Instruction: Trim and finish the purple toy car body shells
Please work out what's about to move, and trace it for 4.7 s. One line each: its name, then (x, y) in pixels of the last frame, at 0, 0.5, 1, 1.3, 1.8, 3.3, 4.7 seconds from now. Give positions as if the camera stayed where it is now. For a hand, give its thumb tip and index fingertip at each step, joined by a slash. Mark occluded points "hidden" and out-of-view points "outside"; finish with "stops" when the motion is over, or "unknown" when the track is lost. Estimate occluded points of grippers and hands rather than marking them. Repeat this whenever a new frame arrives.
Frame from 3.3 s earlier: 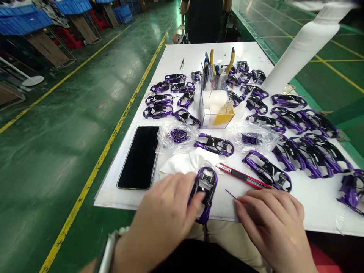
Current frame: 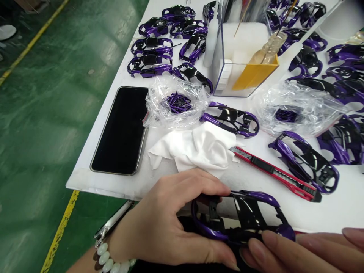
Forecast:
purple toy car body shell: (242, 218) (240, 219) (242, 219) (247, 227) (258, 226) (281, 241) (278, 219)
left hand: (239, 269)/(233, 197) (242, 272)/(235, 204) (236, 260)/(241, 199) (238, 267)/(249, 207) (252, 259)/(265, 211) outside/(296, 231) (258, 230)/(244, 205)

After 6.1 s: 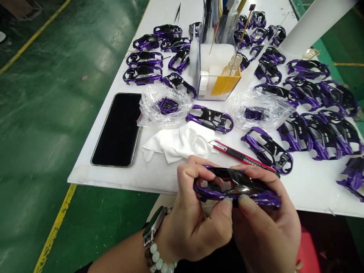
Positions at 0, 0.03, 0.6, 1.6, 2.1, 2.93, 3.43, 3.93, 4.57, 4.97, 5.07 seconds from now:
purple toy car body shell: (237, 187) (237, 187) (237, 187) (237, 185) (237, 183) (237, 188) (239, 183) (239, 188) (265, 250) (248, 237) (237, 218)
left hand: (228, 201)/(216, 183) (227, 200)/(216, 182) (229, 203)/(216, 183) (225, 198)/(215, 181) (220, 194)/(214, 176) (225, 198)/(216, 182) (228, 198)/(214, 176) (227, 198)/(215, 181) (243, 268)/(219, 234) (253, 261)/(223, 248) (238, 234)/(231, 240)
right hand: (234, 189)/(248, 174) (234, 189)/(249, 175) (231, 187)/(252, 174) (229, 186)/(252, 172) (231, 180)/(249, 168) (236, 194)/(255, 177) (238, 179)/(254, 166) (237, 189)/(259, 173) unknown

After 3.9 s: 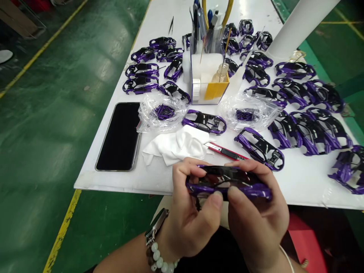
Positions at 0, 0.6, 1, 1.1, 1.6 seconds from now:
purple toy car body shell: (229, 184) (244, 233) (231, 223) (223, 209) (206, 186)
left hand: (218, 193)/(207, 179) (230, 252)/(204, 220) (236, 244)/(207, 231) (227, 224)/(213, 224) (216, 195)/(208, 187)
right hand: (227, 185)/(246, 170) (257, 263)/(273, 221) (254, 246)/(277, 206) (250, 229)/(253, 217) (257, 221)/(228, 197)

